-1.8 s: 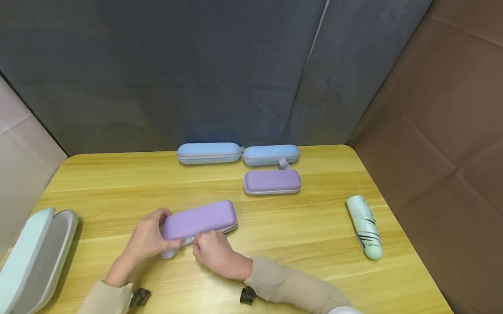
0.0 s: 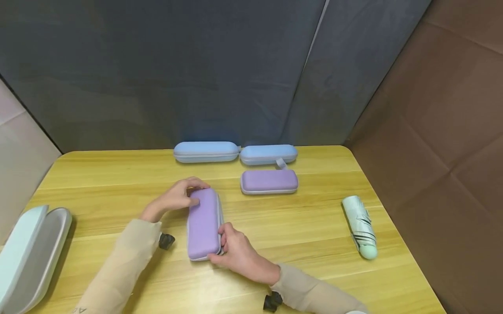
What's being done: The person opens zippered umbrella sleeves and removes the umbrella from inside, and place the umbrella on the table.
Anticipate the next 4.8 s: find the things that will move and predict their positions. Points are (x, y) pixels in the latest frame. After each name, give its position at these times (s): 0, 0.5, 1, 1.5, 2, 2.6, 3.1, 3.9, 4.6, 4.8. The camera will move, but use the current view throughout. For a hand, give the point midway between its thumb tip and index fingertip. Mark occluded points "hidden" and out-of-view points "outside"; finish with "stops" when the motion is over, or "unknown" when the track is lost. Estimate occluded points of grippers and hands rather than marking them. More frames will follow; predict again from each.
large purple zippered case: (204, 224) (205, 224) (206, 225) (199, 224) (192, 225) (192, 225) (192, 224) (158, 229) (106, 238) (93, 241)
purple umbrella with black stripes: hidden hidden hidden (207, 228) (203, 225) (204, 225) (204, 224) (240, 223) (312, 223) (325, 222)
left hand: (194, 194) (202, 193) (196, 206) (183, 208) (174, 213) (173, 212) (172, 210) (134, 215) (93, 220) (79, 223)
right hand: (204, 243) (207, 238) (214, 223) (200, 218) (189, 213) (188, 212) (191, 210) (229, 209) (301, 210) (314, 211)

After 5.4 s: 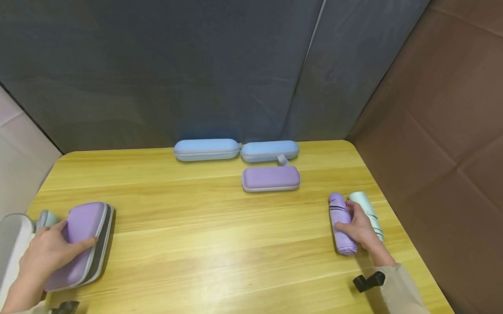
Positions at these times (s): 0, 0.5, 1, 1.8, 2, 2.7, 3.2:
purple umbrella with black stripes: (342, 224) (350, 224) (352, 224) stops
left hand: (70, 226) (70, 227) (69, 228) (109, 208) (146, 197) (228, 175) (236, 178)
right hand: (331, 213) (337, 212) (338, 212) (322, 201) (310, 197) (285, 178) (281, 176)

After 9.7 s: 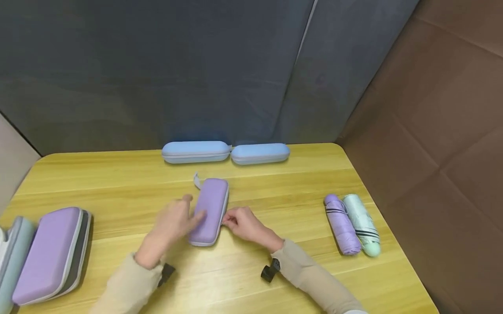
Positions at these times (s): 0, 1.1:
left hand: (191, 204) (192, 193)

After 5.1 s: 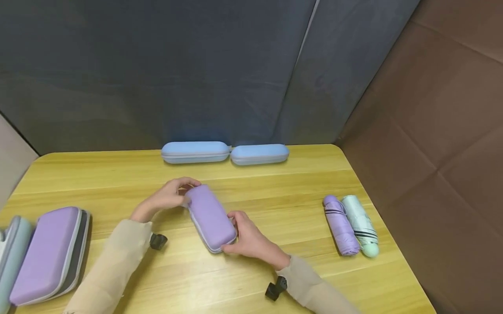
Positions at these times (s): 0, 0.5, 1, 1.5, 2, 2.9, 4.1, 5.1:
small purple zippered case: (211, 218) (210, 220) (210, 220) (207, 220) (200, 220) (197, 220) (190, 220) (124, 236)
plain purple folded umbrella: hidden hidden hidden (221, 226) (212, 222) (210, 222) (218, 213) (297, 215)
left hand: (184, 192) (199, 189) (205, 199) (195, 197) (182, 199) (181, 201) (168, 202) (110, 215)
right hand: (215, 231) (209, 234) (219, 219) (213, 213) (200, 209) (196, 207) (205, 200) (285, 200)

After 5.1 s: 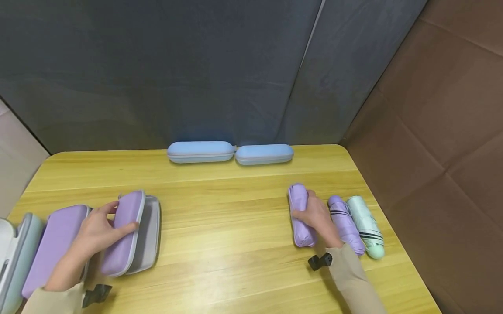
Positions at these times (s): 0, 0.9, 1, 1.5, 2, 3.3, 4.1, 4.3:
small purple zippered case: (131, 234) (118, 238) (118, 238) (115, 240) (113, 241) stops
plain purple folded umbrella: (301, 215) (320, 220) (320, 220) (322, 221) (323, 222) (327, 221) stops
left hand: (118, 213) (111, 219) (111, 219) (109, 221) (107, 223) (107, 223) (142, 188) (152, 173)
right hand: (289, 200) (306, 206) (306, 206) (308, 207) (309, 208) (314, 207) (262, 184) (244, 175)

